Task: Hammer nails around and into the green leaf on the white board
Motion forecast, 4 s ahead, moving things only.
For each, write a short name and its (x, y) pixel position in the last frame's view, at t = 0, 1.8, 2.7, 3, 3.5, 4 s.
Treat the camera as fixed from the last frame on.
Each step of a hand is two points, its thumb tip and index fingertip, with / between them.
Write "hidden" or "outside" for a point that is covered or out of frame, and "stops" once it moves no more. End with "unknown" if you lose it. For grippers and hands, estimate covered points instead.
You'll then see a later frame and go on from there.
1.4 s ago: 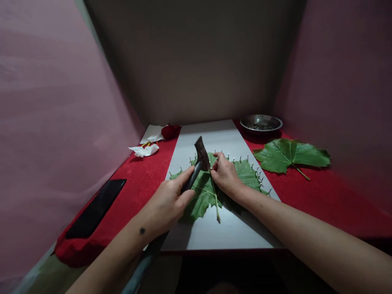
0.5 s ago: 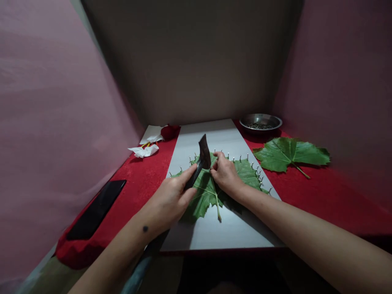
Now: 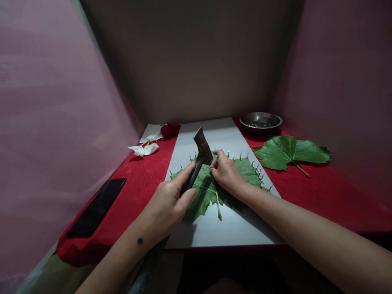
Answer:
hammer with dark handle: (192, 177) (187, 165) (189, 169) (199, 183) (194, 180) (187, 179)
left hand: (196, 188)/(195, 164) (196, 174)/(193, 148) (196, 178)/(192, 151) (203, 190)/(206, 167) (200, 186)/(201, 164) (190, 189)/(190, 164)
right hand: (215, 169)/(211, 154) (209, 186)/(207, 172) stops

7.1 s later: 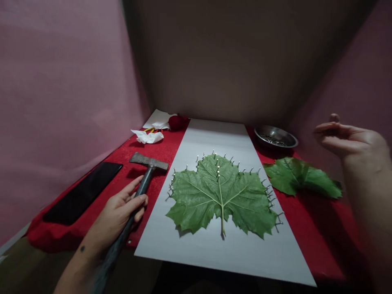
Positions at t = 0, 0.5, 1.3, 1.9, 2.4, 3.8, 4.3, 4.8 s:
right hand: (338, 125)/(330, 125) (335, 198)/(341, 184) (311, 217)/(309, 220) (311, 210)/(306, 200) (222, 181)/(220, 183) stops

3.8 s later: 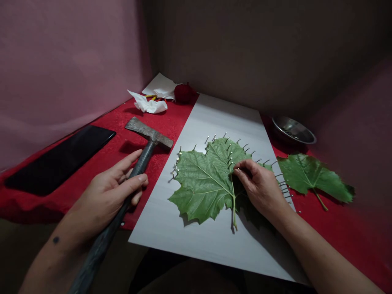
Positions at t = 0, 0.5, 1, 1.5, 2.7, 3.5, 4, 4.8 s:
hammer with dark handle: (138, 170) (138, 171) (138, 171) (138, 170) (141, 165) (232, 186) (229, 187) (233, 192)
left hand: (152, 176)/(145, 151) (156, 178)/(147, 150) (154, 177)/(146, 151) (153, 177)/(146, 150) (161, 178)/(150, 133) (248, 206)/(240, 161) (239, 205)/(232, 163) (241, 211)/(235, 170)

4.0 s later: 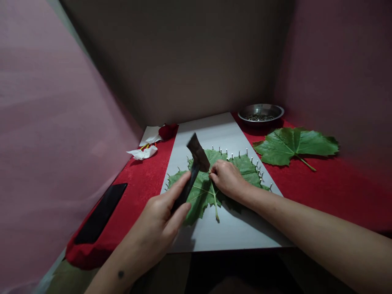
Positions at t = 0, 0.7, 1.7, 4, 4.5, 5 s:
hammer with dark handle: (185, 190) (191, 193) (180, 206) (188, 191) (191, 192) (180, 194)
left hand: (190, 200)/(189, 172) (196, 204)/(193, 176) (182, 216)/(184, 187) (196, 200)/(194, 175) (200, 202)/(197, 175) (188, 203)/(185, 174)
right hand: (213, 173)/(212, 177) (214, 173)/(212, 177) (213, 179)/(210, 178) (208, 194)/(206, 177) stops

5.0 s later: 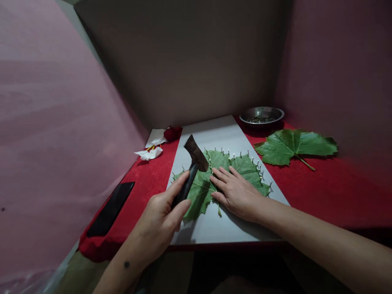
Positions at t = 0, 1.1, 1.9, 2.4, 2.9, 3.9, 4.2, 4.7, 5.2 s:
hammer with dark handle: (184, 189) (163, 206) (146, 206) (148, 204) (149, 200) (149, 203) (148, 204) (148, 206) (148, 207)
left hand: (192, 198)/(189, 172) (167, 212)/(168, 184) (151, 205)/(148, 192) (154, 203)/(150, 191) (156, 202)/(151, 191) (155, 203)/(150, 192) stops
right hand: (211, 194)/(209, 177) (214, 192)/(211, 180) (257, 123)/(258, 122) (256, 121)/(260, 122) (257, 123)/(257, 122) (269, 104)/(269, 99) (254, 120)/(248, 114) (215, 187)/(215, 189) (214, 188)/(214, 187)

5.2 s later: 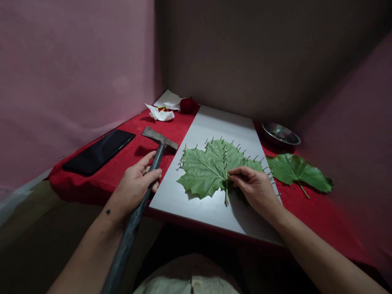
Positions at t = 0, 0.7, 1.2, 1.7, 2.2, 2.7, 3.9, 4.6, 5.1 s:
small metal nail: (228, 174) (227, 174) (237, 172) (230, 176) stops
right hand: (230, 177)/(227, 176) (230, 178)/(226, 176) (238, 172)/(242, 164) (232, 178)/(232, 176) stops

